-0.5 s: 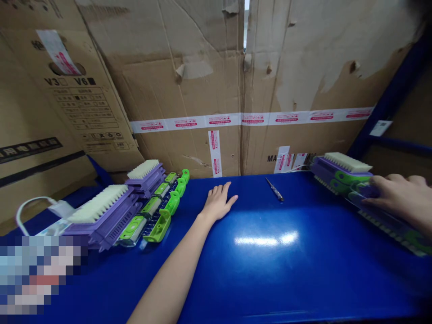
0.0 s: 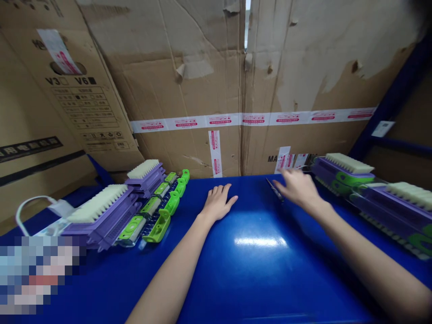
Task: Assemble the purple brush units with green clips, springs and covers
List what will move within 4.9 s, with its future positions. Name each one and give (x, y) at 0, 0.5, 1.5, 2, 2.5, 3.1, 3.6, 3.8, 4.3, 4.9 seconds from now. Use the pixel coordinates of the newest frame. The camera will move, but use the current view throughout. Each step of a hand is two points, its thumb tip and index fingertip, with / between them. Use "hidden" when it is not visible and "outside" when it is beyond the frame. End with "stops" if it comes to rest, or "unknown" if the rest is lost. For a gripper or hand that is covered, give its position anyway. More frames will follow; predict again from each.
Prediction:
purple brush with white bristles: (145, 173) (145, 173) (145, 173) (145, 173) (145, 173) (145, 173) (154, 167) (159, 155) (232, 179) (240, 188)
left hand: (236, 196)/(231, 185) (235, 198)/(232, 189) (235, 199)/(232, 192) (235, 199)/(232, 192) (218, 181)/(214, 180) (162, 165)/(143, 160) (161, 167)/(137, 160) (165, 158)/(140, 150) (230, 186)/(220, 168) (234, 198)/(221, 180)
right hand: (275, 180)/(279, 173) (249, 197)/(248, 187) (249, 198)/(247, 191) (249, 198)/(247, 191) (249, 197)/(247, 190) (249, 197)/(247, 190) (249, 197)/(247, 191) (249, 197)/(247, 191) (253, 190)/(254, 179) (250, 191)/(248, 180)

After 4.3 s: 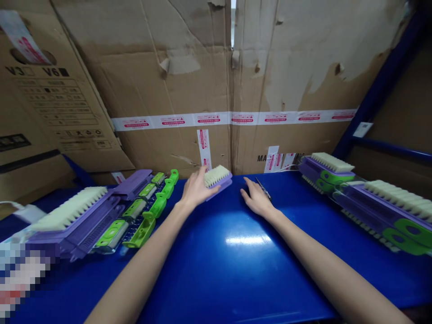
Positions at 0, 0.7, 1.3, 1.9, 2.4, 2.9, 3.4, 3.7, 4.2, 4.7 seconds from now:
purple brush with white bristles: (217, 179) (227, 188) stops
left hand: (218, 186)/(208, 168) (222, 198)/(210, 180) (223, 196)/(213, 184) stops
right hand: (242, 190)/(243, 179) (238, 190)/(237, 180) (238, 191)/(239, 179) (246, 186)/(243, 188) (248, 185)/(245, 188) (249, 184)/(246, 187) (244, 186)/(244, 189) (248, 186)/(245, 189) stops

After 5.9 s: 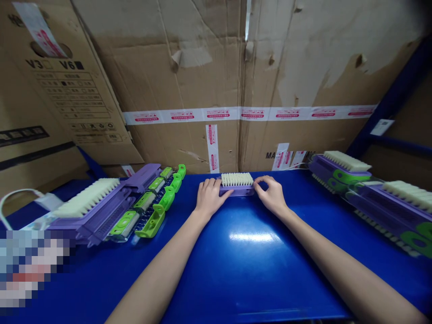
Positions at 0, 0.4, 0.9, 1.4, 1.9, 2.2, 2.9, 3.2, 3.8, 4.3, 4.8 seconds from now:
right hand: (256, 183)/(255, 185) (255, 183)/(254, 185) (257, 182)/(256, 185) (255, 184)/(254, 186) (257, 182)/(256, 186) (256, 183)/(255, 185) (256, 183)/(255, 187) (255, 184)/(253, 186) (258, 182)/(256, 184) (255, 183)/(253, 183) (251, 186)/(250, 175)

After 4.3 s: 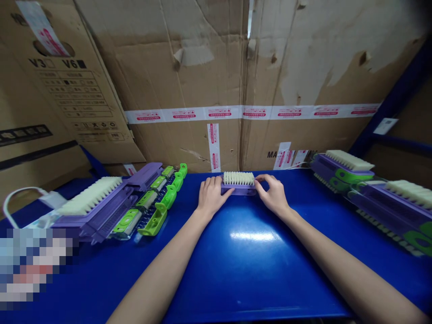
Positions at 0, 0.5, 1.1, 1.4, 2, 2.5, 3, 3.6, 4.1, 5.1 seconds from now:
green plastic clip: (154, 221) (154, 221) (154, 221) (154, 221) (155, 226) (154, 230) (211, 223) (248, 187) (256, 186) (255, 183)
left hand: (232, 189)/(221, 182) (229, 187)/(222, 186) (221, 179)/(214, 183) (206, 180)/(198, 182) (166, 206)/(162, 203) (161, 209)/(161, 201) (217, 207)/(216, 207) (238, 180)/(236, 176) (230, 192)/(229, 177) (228, 191)/(217, 171)
right hand: (257, 182)/(255, 182) (253, 185)/(251, 174) (255, 184)/(253, 186) (250, 185)/(254, 189) (251, 185)/(253, 189) (251, 185)/(253, 188) (250, 185)/(252, 189) (251, 181)/(249, 178) (259, 178)/(262, 175) (258, 177)/(262, 173)

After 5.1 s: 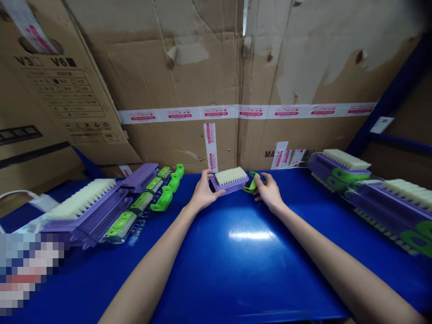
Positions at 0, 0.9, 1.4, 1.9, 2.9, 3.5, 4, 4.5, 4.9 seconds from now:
purple brush with white bristles: (229, 180) (235, 183) (233, 185) (232, 190) (228, 190) (228, 189) (229, 189) (230, 189) (233, 186)
green plastic clip: (252, 184) (258, 186) (257, 186) (252, 188) (244, 190) (243, 187) (244, 186) (243, 185) (246, 197)
left hand: (224, 191)/(213, 171) (224, 195)/(223, 173) (232, 199)/(228, 175) (244, 201)/(235, 176) (233, 198)/(239, 180) (234, 197)/(241, 181) (234, 200)/(238, 177) (234, 200)/(238, 178) (239, 199)/(231, 175)
right hand: (254, 176)/(259, 173) (255, 173)/(254, 180) (254, 174)/(252, 178) (249, 178)/(247, 181) (244, 186)/(244, 174) (241, 187)/(240, 174) (243, 185)/(241, 173) (245, 185)/(242, 173) (250, 178)/(249, 175)

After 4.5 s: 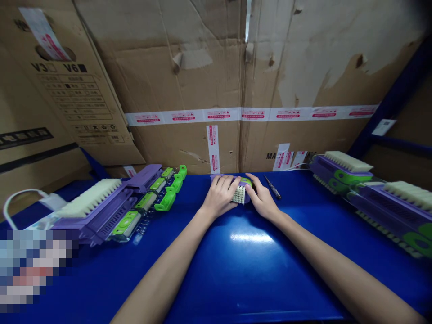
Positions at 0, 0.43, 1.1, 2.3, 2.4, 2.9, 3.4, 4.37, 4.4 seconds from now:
purple brush with white bristles: (233, 190) (236, 187) (231, 185) (232, 177) stops
green plastic clip: (246, 186) (249, 198) (241, 195) (243, 183) stops
left hand: (236, 200)/(240, 179) (242, 200)/(233, 176) (232, 194)/(223, 172) (222, 190)/(219, 175) (222, 188)/(219, 181) (226, 195)/(222, 199) (227, 198)/(221, 203) (136, 217)/(127, 228) (136, 217)/(127, 228)
right hand: (247, 186)/(245, 174) (252, 179)/(251, 176) (250, 185)/(253, 175) (249, 190)/(249, 179) (250, 188)/(250, 186) (246, 196)/(248, 201) stops

